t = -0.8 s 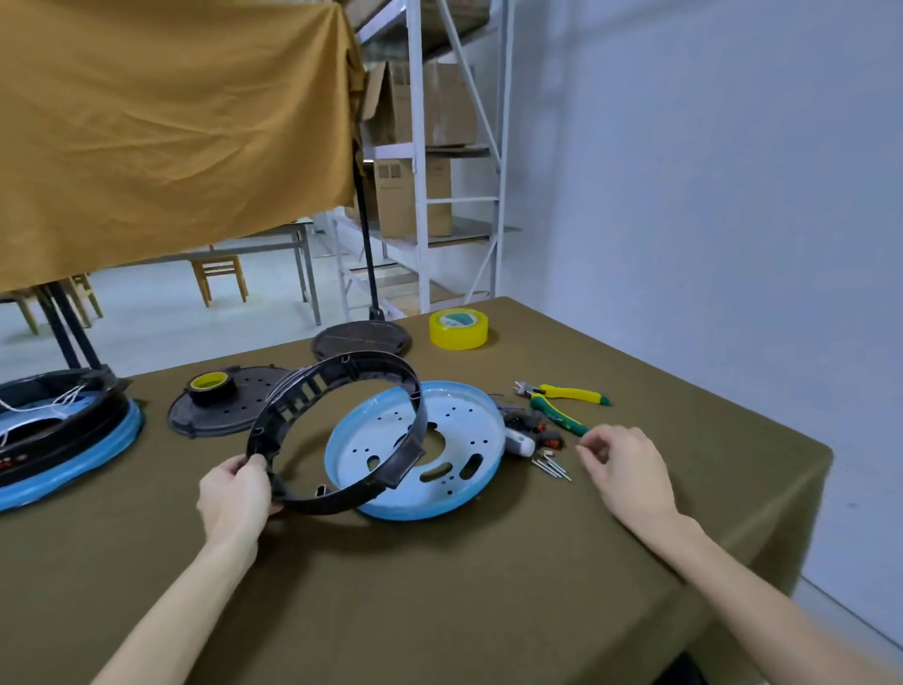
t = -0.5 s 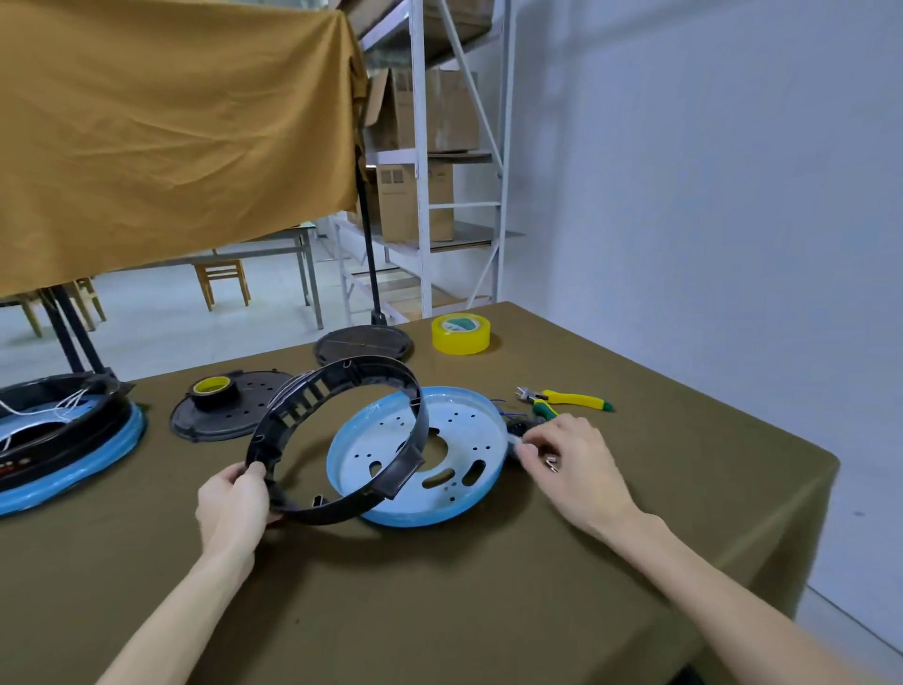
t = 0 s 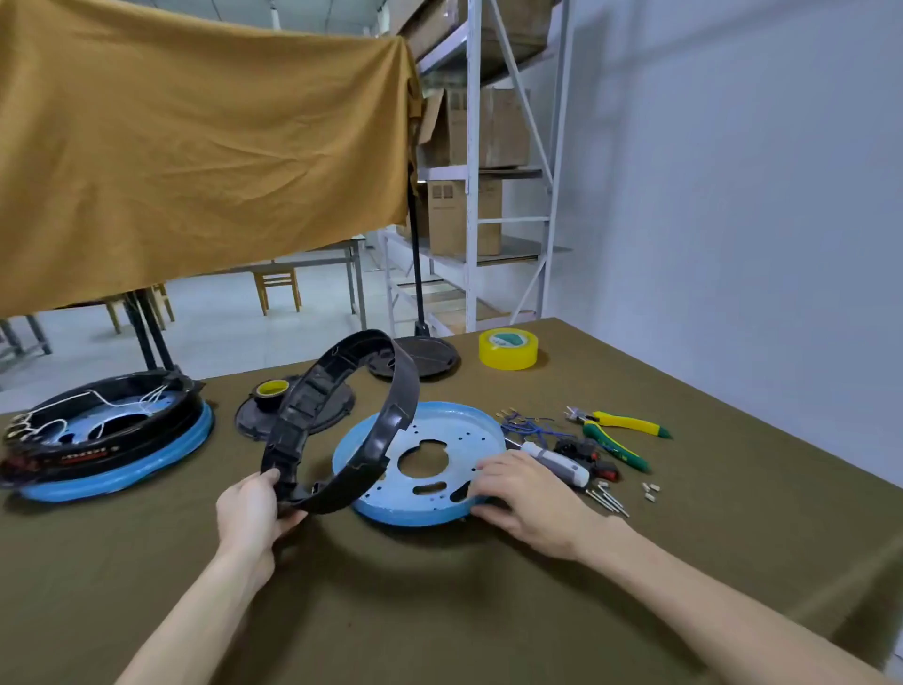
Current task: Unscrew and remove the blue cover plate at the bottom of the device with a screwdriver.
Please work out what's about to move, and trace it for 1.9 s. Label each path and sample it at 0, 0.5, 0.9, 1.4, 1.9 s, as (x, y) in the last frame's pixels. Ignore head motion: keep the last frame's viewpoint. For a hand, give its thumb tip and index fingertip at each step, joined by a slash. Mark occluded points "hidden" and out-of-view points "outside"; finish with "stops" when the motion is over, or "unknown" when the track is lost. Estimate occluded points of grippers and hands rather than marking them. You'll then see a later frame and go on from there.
black plastic ring housing: (340, 422) (293, 407) (329, 438) (412, 439) (523, 486)
blue round perforated cover plate: (420, 462) (419, 419) (388, 437) (399, 437) (399, 437)
left hand: (275, 473)/(271, 464) (237, 471)/(238, 461) (248, 473)/(240, 466) (322, 424)/(324, 388) (508, 580)/(519, 462)
right hand: (470, 503)/(470, 499) (475, 388)/(459, 389) (447, 438)/(464, 443) (480, 444)/(480, 432) (584, 431)/(548, 445)

